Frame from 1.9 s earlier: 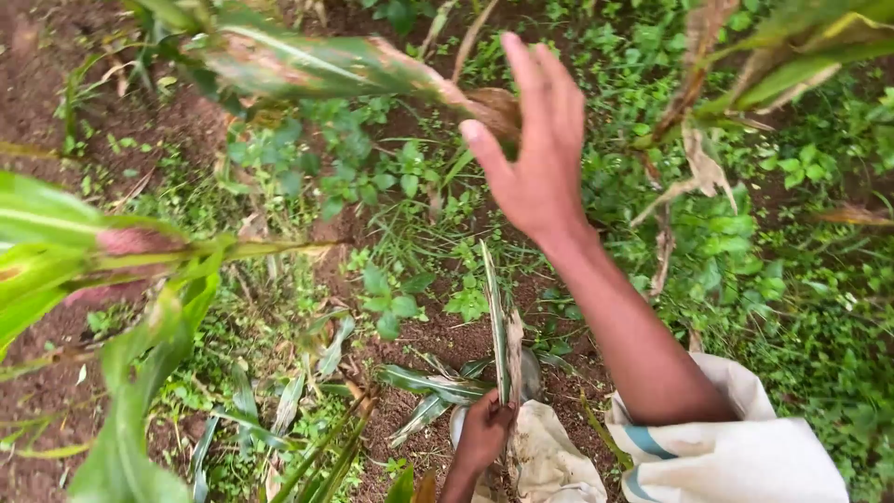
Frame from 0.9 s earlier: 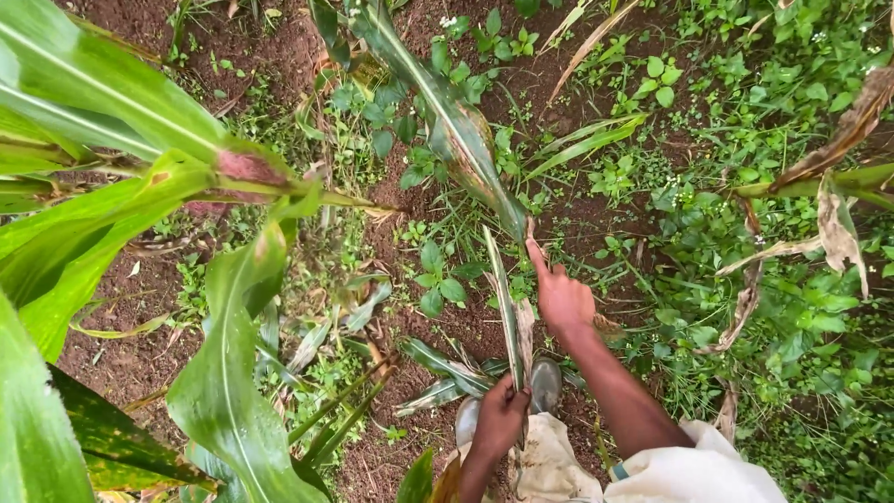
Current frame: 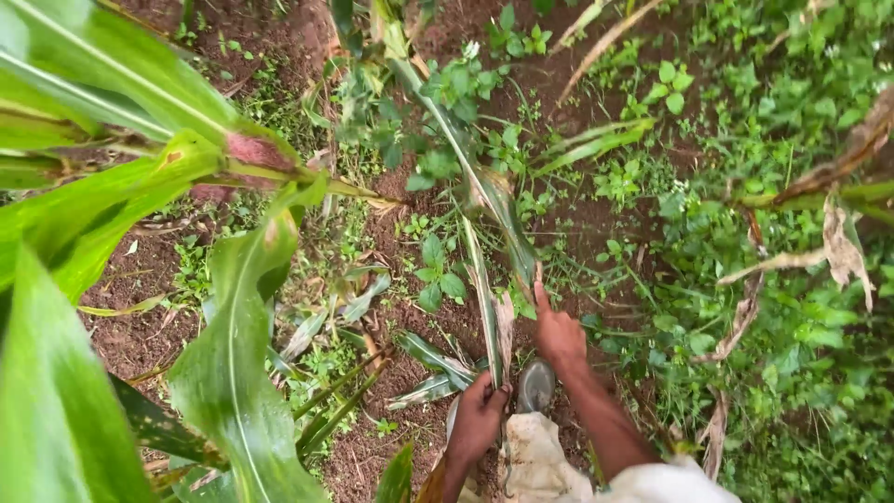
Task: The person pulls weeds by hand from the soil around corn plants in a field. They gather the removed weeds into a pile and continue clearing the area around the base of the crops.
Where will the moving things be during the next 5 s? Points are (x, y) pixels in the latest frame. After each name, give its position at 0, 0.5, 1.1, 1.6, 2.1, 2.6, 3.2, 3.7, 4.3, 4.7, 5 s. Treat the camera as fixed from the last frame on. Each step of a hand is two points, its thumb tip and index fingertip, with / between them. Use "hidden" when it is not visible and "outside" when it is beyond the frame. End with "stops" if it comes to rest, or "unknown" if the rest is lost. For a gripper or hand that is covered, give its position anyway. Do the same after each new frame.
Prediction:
broad green corn leaf with brown patches: (482, 189) (536, 265) (723, 379) (656, 338) (608, 370) (568, 392) (522, 416) (487, 361) (480, 349) (480, 336) (479, 338)
narrow corn leaf with dry pale edge: (493, 307) (497, 308) (557, 286) (586, 253) (578, 310) (550, 352) (401, 399) (438, 319) (421, 316) (406, 310) (412, 308)
dark green corn leaves with white midribs: (433, 366) (433, 366) (433, 366) (433, 366) (433, 366) (433, 366) (433, 366) (433, 366) (474, 372) (478, 352) (473, 354)
left hand: (503, 392)/(504, 377) (510, 394)/(517, 389) (581, 373)/(588, 373) (640, 395)/(626, 348) (557, 470)/(561, 435) (522, 485)/(538, 460) (428, 414)/(445, 414) (454, 389)/(458, 341) (457, 371)/(472, 328) (453, 341)/(467, 327) (452, 348)/(462, 341)
right hand: (550, 332)/(544, 281) (621, 404)/(621, 371) (787, 450)/(804, 412) (596, 482)/(609, 434) (581, 438)/(597, 415) (540, 430)/(561, 418) (520, 448)/(534, 443) (521, 388)/(529, 370) (499, 352)/(503, 334) (500, 341)/(500, 323) (493, 353)/(492, 335)

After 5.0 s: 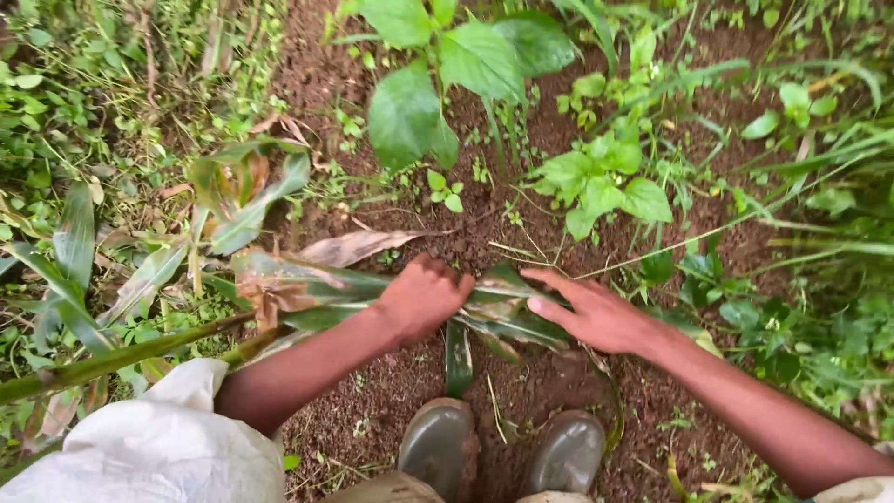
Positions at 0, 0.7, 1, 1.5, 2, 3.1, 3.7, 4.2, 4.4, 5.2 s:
broad green corn leaf with brown patches: (482, 293) (418, 145) (389, 139) (159, 131) (186, 117) stops
narrow corn leaf with dry pale edge: (349, 249) (253, 146) (206, 22) (120, 96) (126, 90) stops
dark green corn leaves with white midribs: (475, 321) (284, 204) (195, 115) (66, 215) (165, 218) hidden hidden hidden hidden hidden
left hand: (426, 309)/(449, 297) (412, 174)/(438, 132) (332, 125)/(369, 111) (283, 130)/(268, 73) (449, 228)/(430, 232) (564, 281)/(568, 281) (558, 193)/(600, 173) (577, 170)/(614, 143) (567, 247)/(602, 216) (786, 102)/(832, 91)
right hand: (537, 312)/(524, 277) (560, 239)/(548, 191) (560, 227)/(552, 191) (541, 280)/(528, 260) (753, 242)/(725, 251) (734, 229)/(751, 199) (804, 227)/(793, 224) (685, 301)/(668, 306) outside (813, 213)/(852, 196)

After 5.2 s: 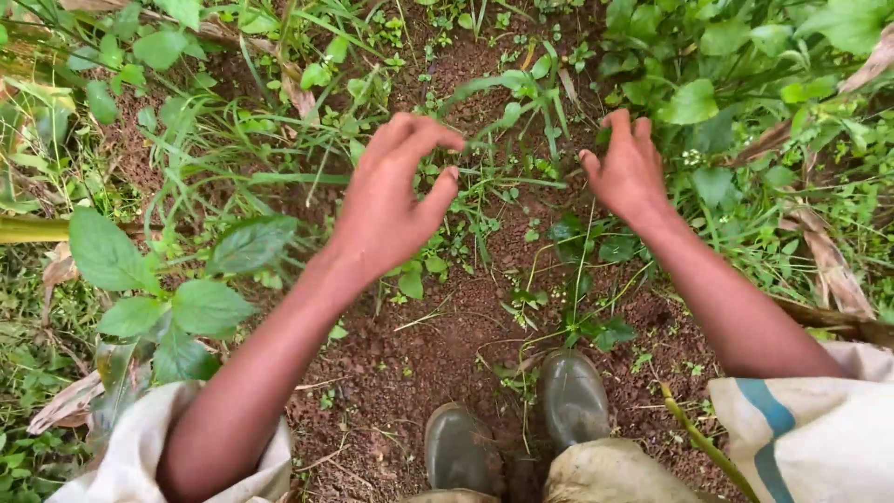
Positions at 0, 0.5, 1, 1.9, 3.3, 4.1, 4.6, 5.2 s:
bunch of green weeds and grass: hidden hidden hidden hidden (466, 170) (462, 163) (486, 152) (491, 162)
left hand: (442, 173)/(463, 147) (430, 208)/(446, 191) (446, 222)/(457, 208) (435, 250)/(443, 234) (440, 257)/(435, 205) (426, 256)/(429, 202) (424, 258)/(427, 213) (411, 278)/(401, 248)
right hand: (588, 161)/(604, 129) (651, 156)/(636, 163) (602, 206)/(586, 216) (597, 343)/(635, 349) (486, 215)/(478, 173) (473, 181)/(462, 181) (495, 151)/(481, 164) (497, 164)/(489, 194)

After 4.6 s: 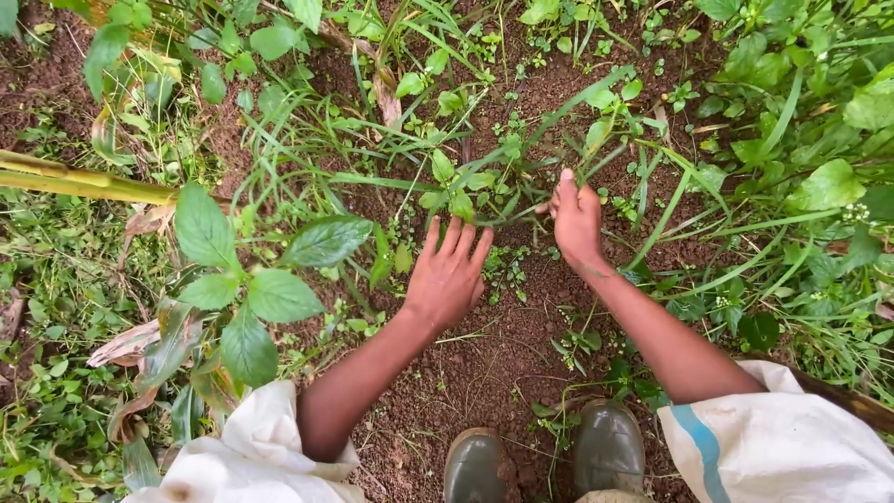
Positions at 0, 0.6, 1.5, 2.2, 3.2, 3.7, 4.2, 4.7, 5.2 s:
bunch of green weeds and grass: (559, 182) (563, 194) (528, 255) (515, 218) (478, 265) (518, 230) (522, 261) (511, 263) (550, 258)
left hand: (477, 279)/(488, 235) (460, 296)/(454, 263) (454, 305)/(448, 289) (454, 303)/(450, 288) (443, 310)/(437, 316) (445, 316)/(439, 323) (452, 319)/(436, 333) (458, 316)/(446, 327) (511, 289)/(522, 257)
right hand: (568, 182)/(551, 193) (568, 197)/(554, 225) (518, 278)/(521, 269) (523, 240)/(516, 227) (495, 278)/(487, 262) (536, 257)/(528, 263) (546, 287)/(541, 294) (537, 283)/(519, 262) (560, 290)/(552, 286)

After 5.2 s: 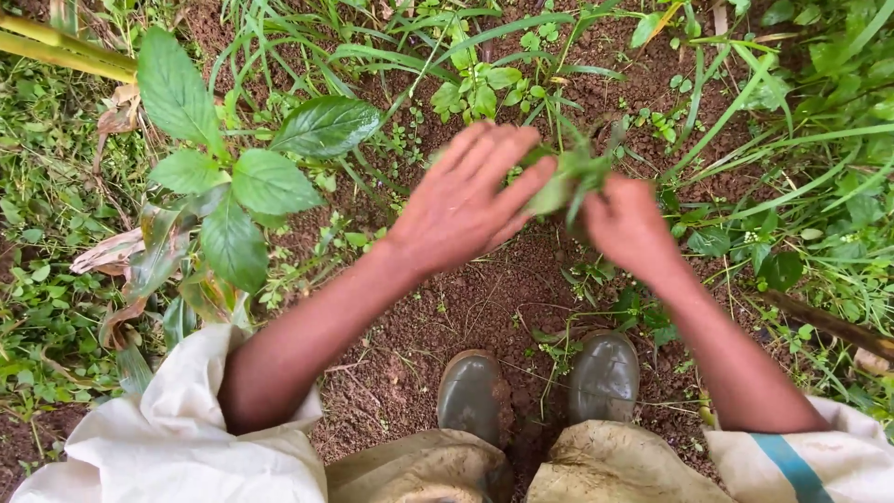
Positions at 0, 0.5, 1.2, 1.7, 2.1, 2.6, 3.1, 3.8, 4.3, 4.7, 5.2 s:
bunch of green weeds and grass: (580, 170) (715, 152) (704, 164) (698, 163) (707, 167) (677, 166) (611, 176) (624, 181) (616, 176) (521, 172) (508, 163)
left hand: (533, 203)/(551, 165) (490, 205)/(506, 150) (513, 232)/(500, 225) (508, 225)/(540, 167) (524, 218)/(521, 209) (487, 193)/(499, 192) (487, 184)/(500, 177) (506, 213)/(510, 218) (511, 190)/(523, 192) (500, 191)/(511, 189) (491, 183)/(503, 179)
right hand: (582, 212)/(573, 208) (688, 177)/(671, 205) (682, 197)/(697, 231) (677, 192)/(691, 235) (678, 184)/(661, 214) (662, 187)/(639, 205) (621, 212)/(612, 230) (625, 208)/(623, 228) (623, 218)/(619, 217) (533, 205)/(538, 178) (527, 194)/(525, 172)

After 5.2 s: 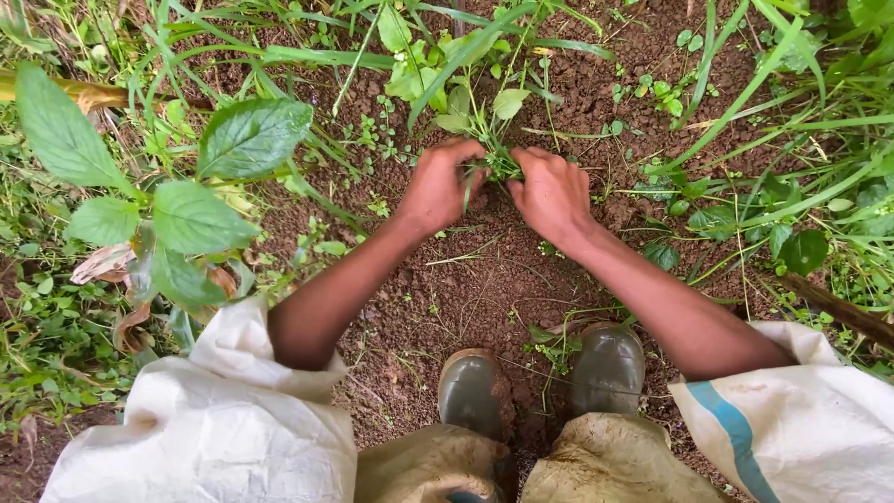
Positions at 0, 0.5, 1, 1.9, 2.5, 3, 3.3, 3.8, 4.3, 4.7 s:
bunch of green weeds and grass: (493, 149) (535, 130) (554, 155) (595, 138) (683, 135) (670, 141) (666, 144) (536, 185) (535, 193) (542, 186)
left hand: (475, 175)/(488, 170) (468, 176)/(477, 164) (500, 184)/(513, 171) (520, 157)/(534, 146) (458, 174)/(506, 151) (470, 170)/(485, 175) (448, 154)/(457, 158) (502, 210)/(516, 193) (522, 208)/(532, 184) (516, 217)/(528, 195)
right hand: (518, 180)/(515, 156) (559, 184)/(551, 161) (561, 204)/(559, 175) (587, 167)/(577, 150) (654, 159)/(663, 149) (661, 173)/(680, 135) (657, 179)/(672, 136) (555, 225)/(550, 196) (557, 225)/(542, 182) (552, 212)/(540, 192)

